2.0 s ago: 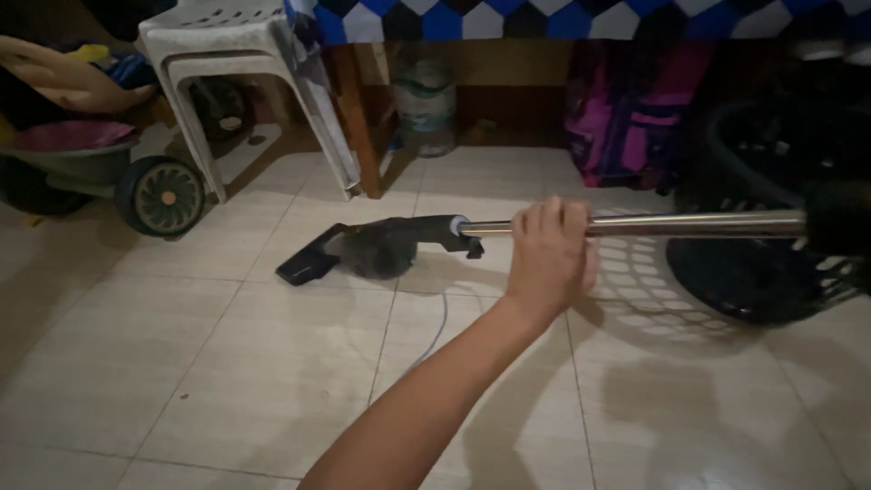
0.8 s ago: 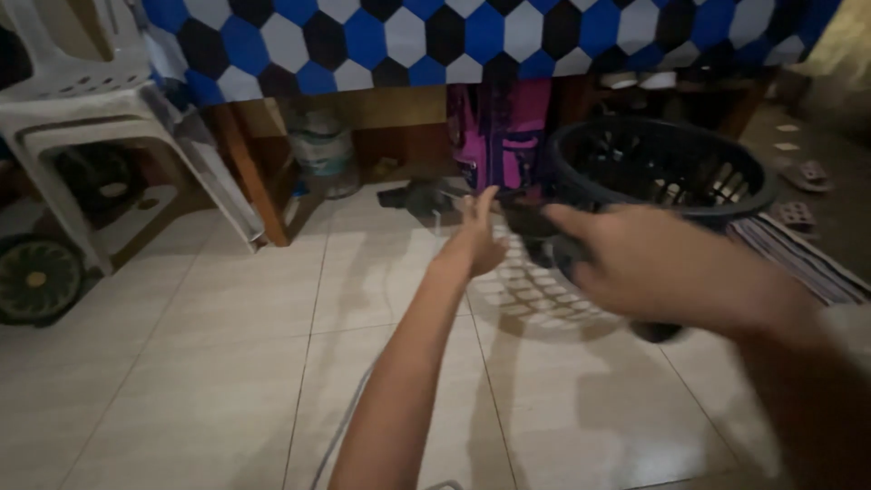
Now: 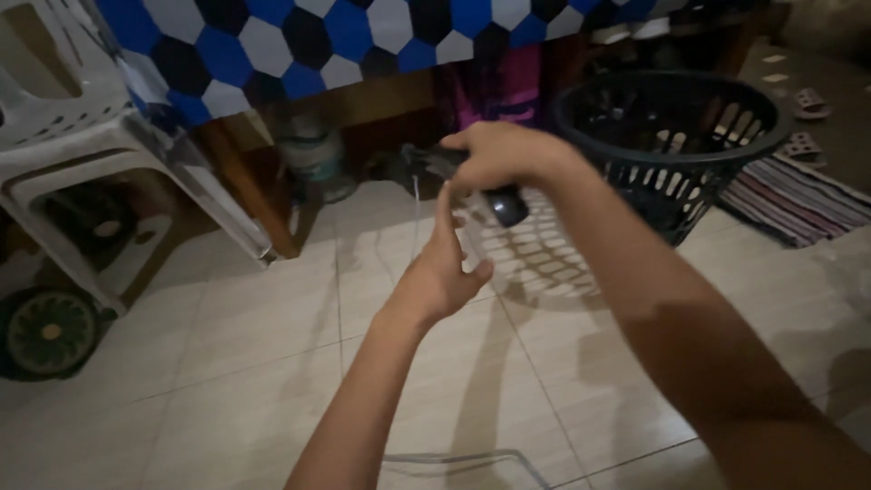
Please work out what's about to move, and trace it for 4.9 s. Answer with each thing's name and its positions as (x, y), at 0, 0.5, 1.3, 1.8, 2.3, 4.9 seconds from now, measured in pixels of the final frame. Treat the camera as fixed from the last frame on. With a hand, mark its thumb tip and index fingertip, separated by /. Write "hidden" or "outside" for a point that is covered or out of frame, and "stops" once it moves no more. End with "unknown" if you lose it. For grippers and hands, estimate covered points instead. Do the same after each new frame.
black stick vacuum cleaner with metal tube: (438, 161) (463, 140) (464, 151) (485, 159) (501, 166) (472, 221)
grey power cord: (416, 204) (427, 254) (210, 379) stops
left hand: (493, 266)/(441, 182) (422, 293)/(387, 239) (466, 319)/(444, 271) (471, 342)/(454, 292) (451, 318)/(432, 275) (456, 232)/(453, 231)
right hand: (452, 194)/(445, 145) (590, 138)/(572, 87) (549, 200)/(523, 161) unknown

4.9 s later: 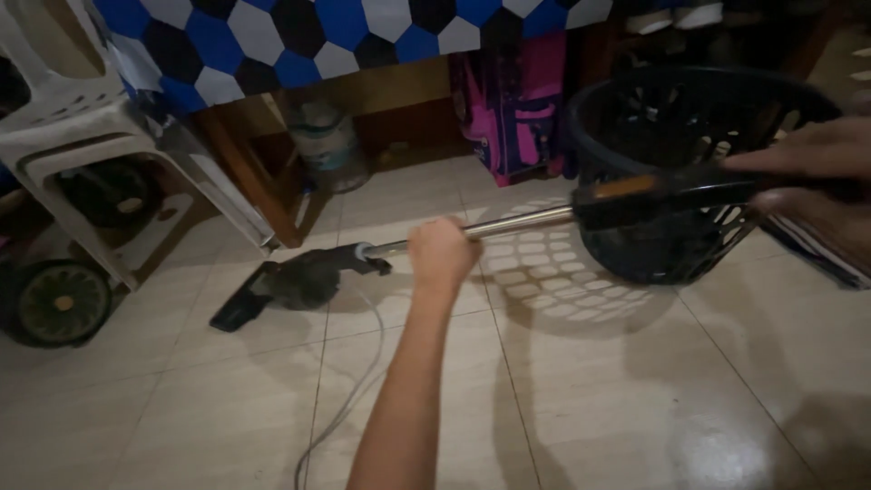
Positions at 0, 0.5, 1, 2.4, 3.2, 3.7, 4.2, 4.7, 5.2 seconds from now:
black stick vacuum cleaner with metal tube: (483, 229) (481, 222) (460, 234) (255, 279) (164, 258) (168, 267) (227, 230) (173, 254) (214, 231)
grey power cord: (362, 381) (362, 381) (362, 381) (362, 381) (362, 381) (362, 381) (180, 395) outside outside
left hand: (467, 239)/(465, 236) (475, 237)/(459, 236) (447, 248)/(436, 251) (342, 314)/(289, 265) (275, 258)/(243, 236) (289, 292)/(226, 259) (294, 300)/(255, 277) (298, 305)/(242, 275) (294, 305)/(231, 261)

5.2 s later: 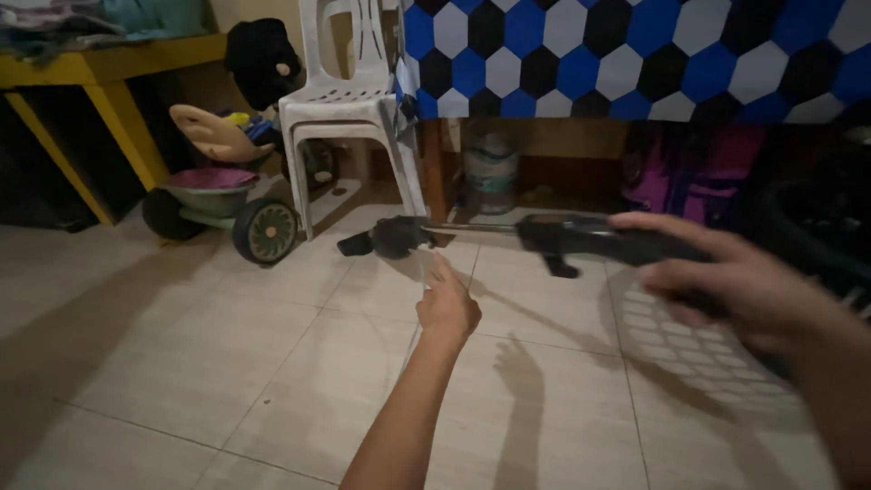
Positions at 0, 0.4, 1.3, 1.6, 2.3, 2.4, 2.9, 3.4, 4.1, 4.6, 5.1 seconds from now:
black stick vacuum cleaner with metal tube: (474, 229) (518, 231) (463, 231) (510, 231) (460, 231) (459, 231) (516, 215) (487, 209) (493, 209) (533, 208) (586, 205)
grey power cord: (414, 340) (414, 340) (414, 340) (414, 340) (414, 340) (414, 340) (439, 277) (427, 289) (433, 322) (474, 308) (503, 340)
left hand: (467, 305)/(432, 255) (477, 301)/(446, 256) (491, 315)/(461, 263) (501, 315)/(474, 264) (491, 312)/(462, 267) (487, 310)/(455, 264) (481, 310)/(451, 266) (473, 319)/(448, 282) (478, 309)/(453, 267) (487, 334)/(455, 307) (518, 305)/(514, 313)
right hand: (643, 280)/(627, 224) (778, 268)/(734, 217) (614, 274)/(596, 231) (859, 257)/(788, 183) (601, 243)/(578, 226) (601, 244)/(579, 226) outside/(804, 156) (851, 166)/(738, 143) (771, 167)/(702, 161) unknown

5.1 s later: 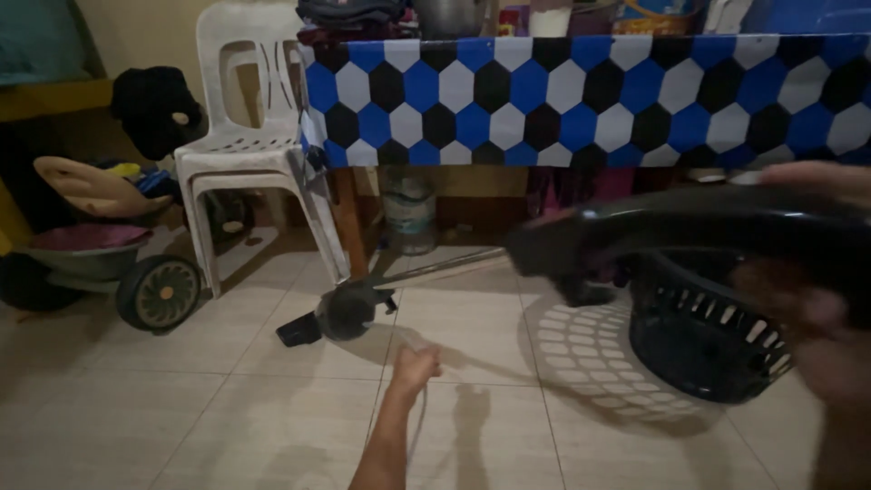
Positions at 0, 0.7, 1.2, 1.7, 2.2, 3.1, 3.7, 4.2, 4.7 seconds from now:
black stick vacuum cleaner with metal tube: (449, 264) (427, 262) (438, 259) (438, 265) (436, 269) (414, 272) (417, 268) stops
grey power cord: (419, 388) (502, 310) (560, 298) (601, 323) (476, 342) (445, 360) (511, 351) (477, 348) (469, 349)
left hand: (435, 349)/(433, 357) (505, 310)/(508, 302) (583, 316)/(563, 289) (600, 308)/(585, 327) (497, 302)/(495, 314) (483, 302)/(482, 313) (513, 325)/(501, 317) (502, 313)/(486, 292) (493, 311)/(486, 298)
right hand: (782, 231)/(736, 186) (719, 194)/(634, 189) (699, 207)/(628, 200) (701, 229)/(630, 214) (680, 237)/(622, 228) (623, 252)/(573, 241) (640, 246)/(588, 234) stops

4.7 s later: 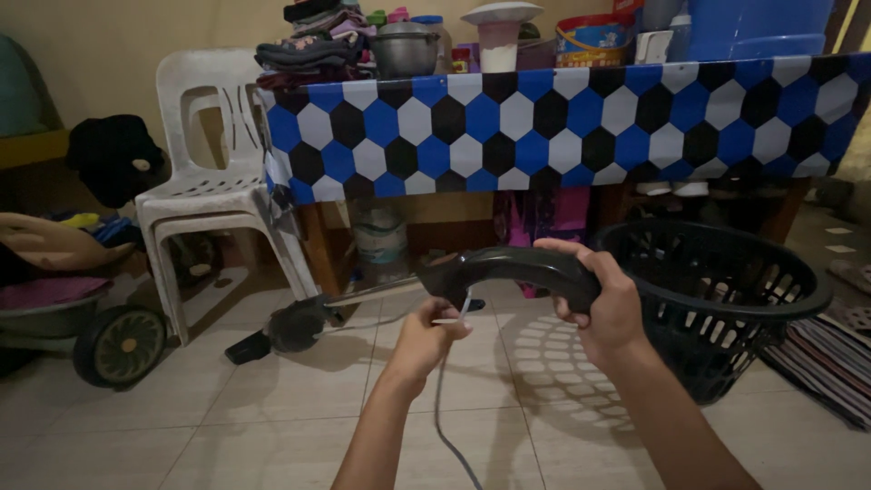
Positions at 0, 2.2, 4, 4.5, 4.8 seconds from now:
black stick vacuum cleaner with metal tube: (388, 287) (376, 340) (403, 325) (326, 346) (309, 349)
grey power cord: (442, 365) (502, 374) stops
left hand: (466, 326)/(458, 313) (404, 338)/(386, 339) (401, 297)/(398, 322) (367, 366)/(320, 329) (366, 381)/(334, 333)
right hand: (590, 253)/(543, 246) (679, 249)/(649, 244) unknown

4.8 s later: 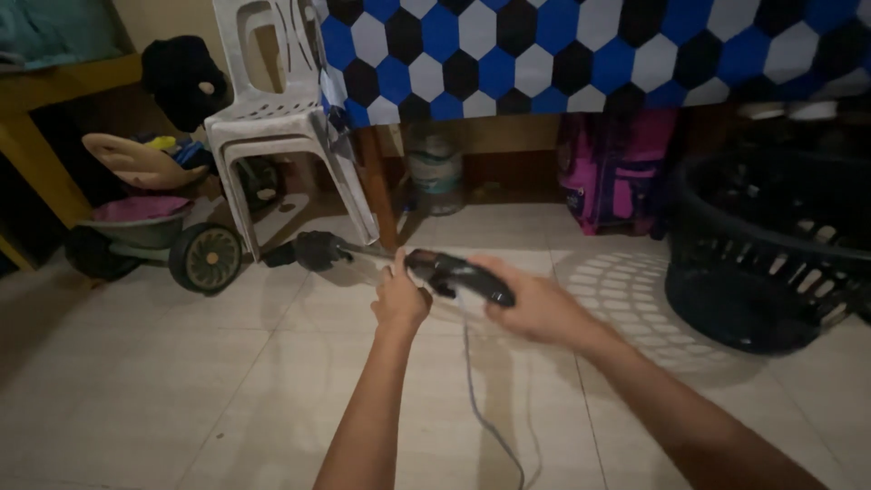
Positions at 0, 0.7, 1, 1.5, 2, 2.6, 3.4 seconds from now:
black stick vacuum cleaner with metal tube: (381, 255) (439, 239) (413, 244) (359, 236) (360, 251) (435, 234) (386, 235)
grey power cord: (467, 347) (467, 347) (467, 347) (467, 347) (467, 347) (431, 410) (407, 408)
left hand: (428, 293)/(399, 247) (427, 283)/(393, 234) (411, 287)/(372, 240) (394, 302)/(355, 263) (371, 308)/(338, 265) (397, 327)/(371, 294) (402, 336)/(400, 328)
right hand: (494, 307)/(476, 253) (657, 252)/(651, 180) (592, 275)/(575, 214) (460, 271)/(444, 227) (458, 301)/(432, 250) (663, 226)/(650, 182) (502, 239)/(500, 223)

